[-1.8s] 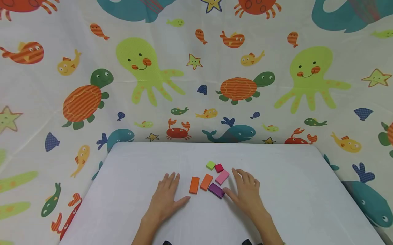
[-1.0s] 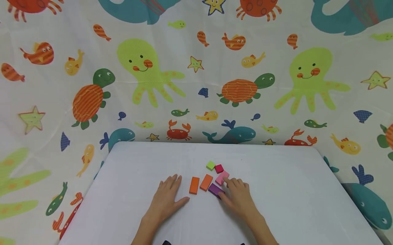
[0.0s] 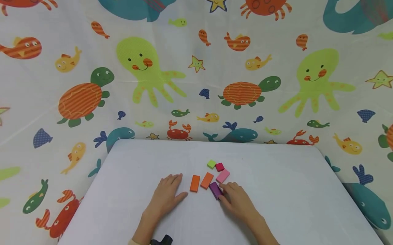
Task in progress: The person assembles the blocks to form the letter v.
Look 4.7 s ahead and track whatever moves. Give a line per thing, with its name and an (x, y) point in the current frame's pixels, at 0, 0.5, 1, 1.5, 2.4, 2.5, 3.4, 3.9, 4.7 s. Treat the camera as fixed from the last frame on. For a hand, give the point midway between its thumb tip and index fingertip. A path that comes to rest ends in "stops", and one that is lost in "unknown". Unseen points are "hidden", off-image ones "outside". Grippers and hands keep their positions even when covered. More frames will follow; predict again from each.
orange rectangular block: (195, 183) (195, 183) (195, 183) (193, 187) (195, 185) (196, 185) (194, 189) (196, 196) (198, 202)
purple rectangular block: (216, 191) (213, 195) (213, 197) (212, 196) (215, 193) (215, 193) (217, 195) (222, 200) (224, 202)
left hand: (180, 185) (180, 185) (184, 188) (189, 188) (193, 185) (192, 185) (191, 190) (191, 197) (194, 205)
right hand: (216, 192) (213, 200) (212, 200) (210, 196) (212, 193) (212, 192) (213, 195) (218, 201) (221, 204)

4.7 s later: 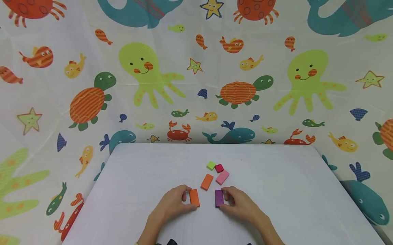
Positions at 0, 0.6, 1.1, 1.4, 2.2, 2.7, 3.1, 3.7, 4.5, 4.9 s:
orange rectangular block: (195, 198) (198, 200) (201, 203) (202, 204) (203, 205) (203, 205) (203, 205) (203, 205) (204, 200) (204, 200)
purple rectangular block: (219, 198) (218, 201) (218, 203) (217, 204) (215, 205) (216, 205) (216, 205) (216, 205) (216, 200) (216, 200)
left hand: (191, 201) (194, 203) (196, 209) (197, 210) (198, 211) (198, 210) (198, 210) (199, 208) (194, 199) (197, 206)
right hand: (217, 200) (217, 204) (216, 207) (215, 209) (214, 210) (214, 210) (214, 210) (213, 209) (216, 197) (222, 182)

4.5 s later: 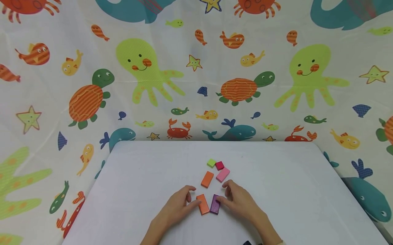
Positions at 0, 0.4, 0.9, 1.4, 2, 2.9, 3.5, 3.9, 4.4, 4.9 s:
left hand: (195, 197) (197, 204) (198, 206) (198, 207) (196, 205) (202, 194) unknown
right hand: (216, 195) (222, 179) (221, 176) (221, 179) (219, 181) (223, 173) (222, 178) stops

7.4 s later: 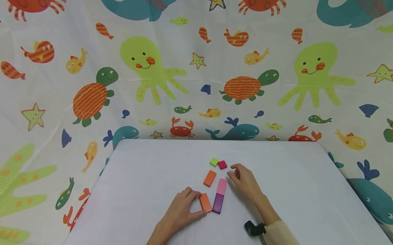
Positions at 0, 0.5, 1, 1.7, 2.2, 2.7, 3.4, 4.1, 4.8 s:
small red square block: (222, 165) (222, 165) (222, 165) (223, 164) (223, 166) (226, 168) (226, 171) (225, 171) (225, 174)

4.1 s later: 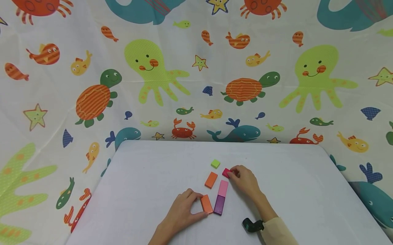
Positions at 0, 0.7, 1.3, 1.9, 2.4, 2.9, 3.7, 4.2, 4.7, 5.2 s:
right hand: (226, 174) (226, 176) (225, 178) (225, 178) (225, 178) (225, 177) (225, 178) (225, 182) stops

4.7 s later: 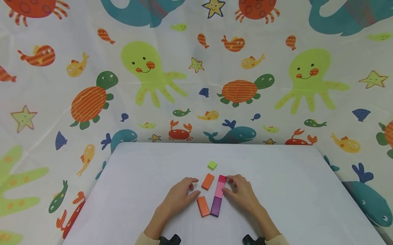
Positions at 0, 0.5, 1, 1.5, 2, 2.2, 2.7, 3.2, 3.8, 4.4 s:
orange rectangular block: (208, 182) (208, 182) (208, 182) (208, 181) (206, 182) (204, 181) (199, 183) (196, 185) stops
left hand: (196, 188) (202, 182) (205, 183) (205, 183) (202, 182) (201, 183) (196, 184) (193, 185) (190, 186) (190, 187)
right hand: (221, 185) (221, 185) (221, 185) (221, 184) (219, 187) (219, 190) (219, 195) (219, 199) (218, 205) (216, 209)

